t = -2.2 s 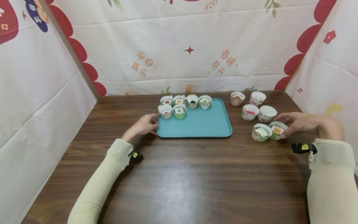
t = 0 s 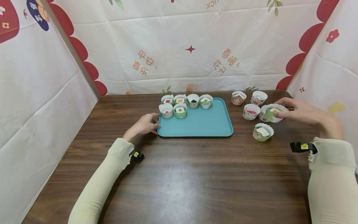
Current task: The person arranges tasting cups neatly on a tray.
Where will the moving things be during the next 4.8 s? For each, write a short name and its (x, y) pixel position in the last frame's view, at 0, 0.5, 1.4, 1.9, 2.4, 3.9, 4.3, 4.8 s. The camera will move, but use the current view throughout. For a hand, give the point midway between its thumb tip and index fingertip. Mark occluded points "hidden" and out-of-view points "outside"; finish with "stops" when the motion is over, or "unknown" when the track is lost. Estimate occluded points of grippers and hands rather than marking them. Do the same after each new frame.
green paper cup with orange-centered sushi: (276, 114) (269, 112) (259, 109) (250, 110) (240, 112) (207, 109) (200, 110) (196, 110)
right hand: (279, 111) (272, 108) (262, 105) (254, 106) (244, 110) (212, 108) (204, 108) (200, 107)

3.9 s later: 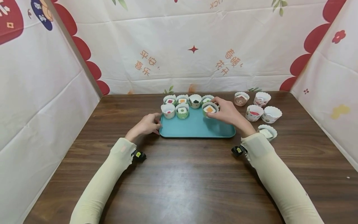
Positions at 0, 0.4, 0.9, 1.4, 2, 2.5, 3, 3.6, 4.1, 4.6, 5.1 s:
green paper cup with orange-centered sushi: (210, 110) (202, 111) (198, 110) stops
right hand: (214, 108) (207, 109) (202, 107) (201, 107) (201, 106) (201, 107) (201, 108) (202, 109) (209, 110) (213, 112) (224, 113)

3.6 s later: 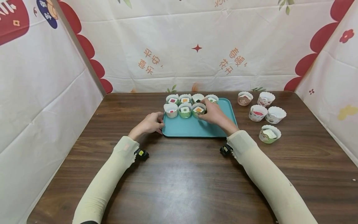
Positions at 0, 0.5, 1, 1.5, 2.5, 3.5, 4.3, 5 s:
right hand: (205, 108) (212, 110) (216, 111) (228, 113) (260, 121) (271, 135) (271, 135) (271, 130)

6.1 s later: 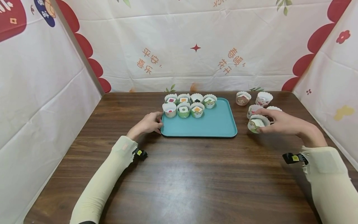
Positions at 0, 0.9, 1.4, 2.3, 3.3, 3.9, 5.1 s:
green paper cup with white sushi: (258, 124) (247, 117) (236, 111) (224, 108) (213, 107) (212, 110) (211, 111)
right hand: (260, 122) (249, 116) (237, 110) (225, 107) (218, 105) (217, 108) (217, 108)

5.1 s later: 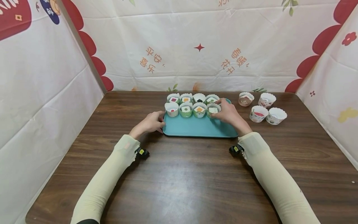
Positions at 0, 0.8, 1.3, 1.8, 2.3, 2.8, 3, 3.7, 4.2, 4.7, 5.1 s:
right hand: (220, 109) (220, 108) (223, 105) (224, 102) (233, 103) (245, 104) (254, 102) (275, 101) (280, 105) (279, 111) (279, 113)

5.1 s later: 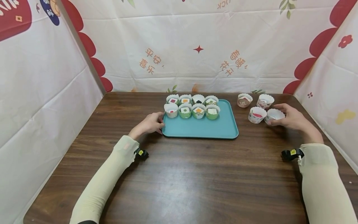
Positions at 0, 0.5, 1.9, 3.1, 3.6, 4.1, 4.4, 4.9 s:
white floral paper cup: (274, 117) (274, 117) (277, 107) (253, 106) (246, 108) (239, 107) (237, 109) (224, 110)
right hand: (278, 114) (278, 114) (280, 104) (255, 104) (248, 105) (241, 105) (239, 106) (226, 107)

